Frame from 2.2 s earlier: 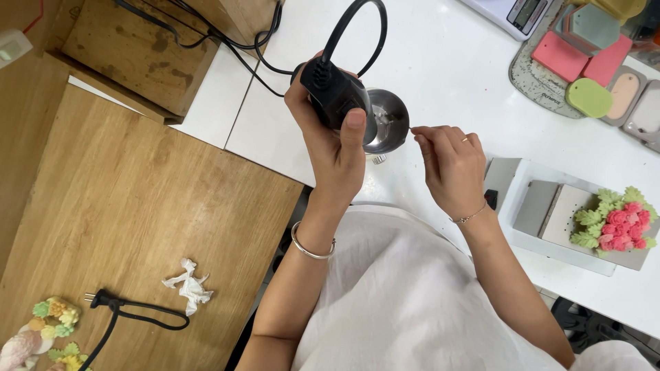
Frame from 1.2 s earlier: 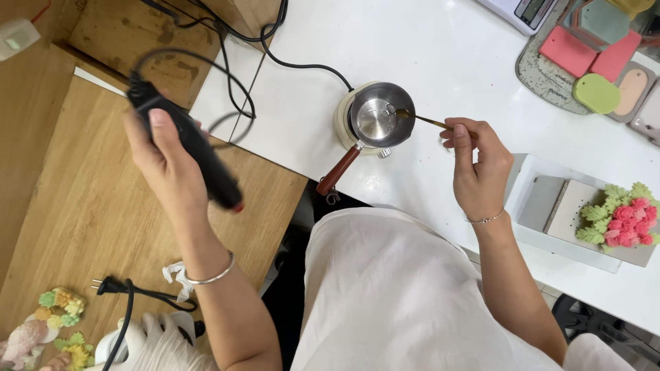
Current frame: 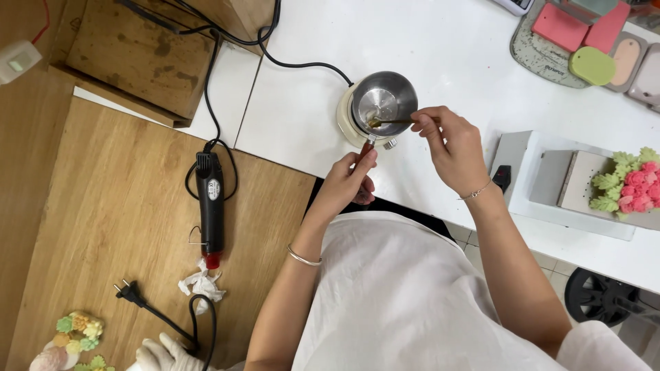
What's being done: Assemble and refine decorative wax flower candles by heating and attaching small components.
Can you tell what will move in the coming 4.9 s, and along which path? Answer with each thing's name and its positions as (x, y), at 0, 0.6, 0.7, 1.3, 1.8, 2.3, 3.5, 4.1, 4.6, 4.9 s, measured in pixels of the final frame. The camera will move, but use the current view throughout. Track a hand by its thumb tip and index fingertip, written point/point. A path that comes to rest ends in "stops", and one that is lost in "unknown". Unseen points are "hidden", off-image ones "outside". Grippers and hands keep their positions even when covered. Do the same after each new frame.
long gold spoon: (404, 122) (431, 117) (419, 123) (431, 116) (434, 128) (486, 146) outside outside outside outside
small steel pot with wooden handle: (385, 104) (393, 111) (393, 112) (395, 113) (387, 109) (403, 108) (594, 143) stops
left hand: (372, 152)/(371, 168) (372, 161)/(358, 172) (372, 162)/(358, 172) (373, 163)/(355, 169) (372, 161)/(366, 177) (382, 157)/(370, 156) outside outside (637, 225)/(640, 216) (623, 225)/(624, 214)
right hand: (421, 118)/(418, 115) (453, 114)/(446, 115) (443, 119)/(436, 118) (462, 112)/(449, 115) (474, 124)/(456, 127) (534, 151)/(512, 150) outside outside outside outside

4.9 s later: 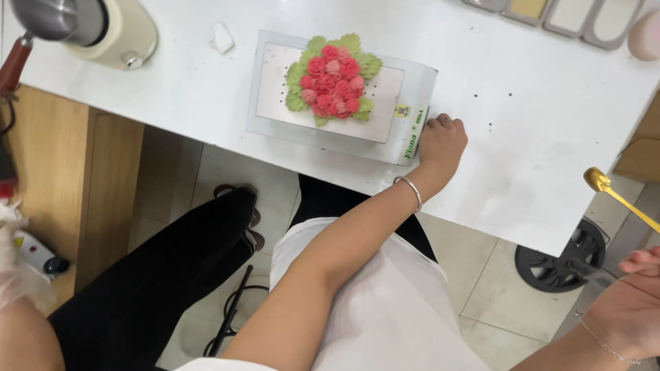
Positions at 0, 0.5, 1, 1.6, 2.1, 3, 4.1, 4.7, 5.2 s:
long gold spoon: (634, 210) (639, 192) (607, 191) (548, 196) (563, 169) (465, 163) (445, 152) stops
small pink wax rosebud with green base: hidden hidden (372, 155) (342, 156) (367, 144) (359, 137) (361, 145) (356, 150) (359, 150)
left hand: (443, 139)/(444, 124) (456, 148)/(458, 142) (372, 172)/(366, 150) (332, 165)/(326, 147) (360, 156)/(343, 145) (356, 151)/(339, 146) (355, 159)/(338, 153) (353, 164)/(334, 157) (355, 164)/(337, 156)
right hand: outside/(650, 266) outside/(652, 260) (635, 287)/(606, 269) (605, 272)/(557, 249) (648, 224)/(599, 209) (527, 172)/(502, 179) (503, 152)/(480, 159) (498, 148)/(478, 157) (504, 149)/(479, 158)

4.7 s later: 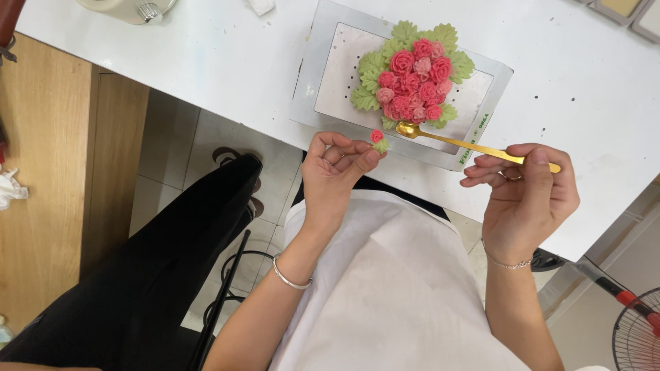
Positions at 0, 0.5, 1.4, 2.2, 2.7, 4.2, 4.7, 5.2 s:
long gold spoon: (477, 147) (479, 148) (481, 150) (481, 155) (499, 164) (486, 143) (461, 154) (519, 174)
small pink wax rosebud with green base: (378, 140) (382, 141) (384, 140) (389, 128) (390, 125) (403, 132) stops
left hand: (373, 155)/(350, 146) (375, 156)/(354, 145) (377, 154)/(357, 144) (381, 145)/(357, 139) (382, 141)/(355, 139) (393, 146)/(364, 142) stops
right hand: (540, 152)/(514, 159) (545, 153)/(514, 160) (549, 156)/(518, 164) (548, 165)/(519, 170) (569, 181)/(537, 187) (553, 158)/(527, 158) (522, 197)/(513, 177) (582, 226)/(566, 203)

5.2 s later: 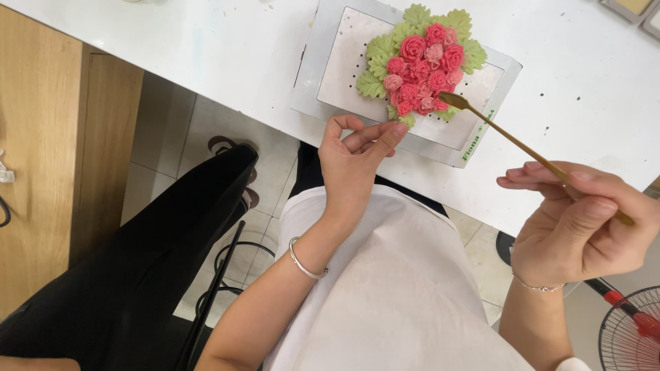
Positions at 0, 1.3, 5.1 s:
long gold spoon: (531, 153) (578, 151) hidden
small pink wax rosebud with green base: (405, 113) (410, 107) (414, 91)
left hand: (398, 129)/(364, 127) (401, 121)/(364, 123) (409, 104)/(368, 112)
right hand: (600, 202)/(581, 180) (623, 201)/(581, 182) unknown

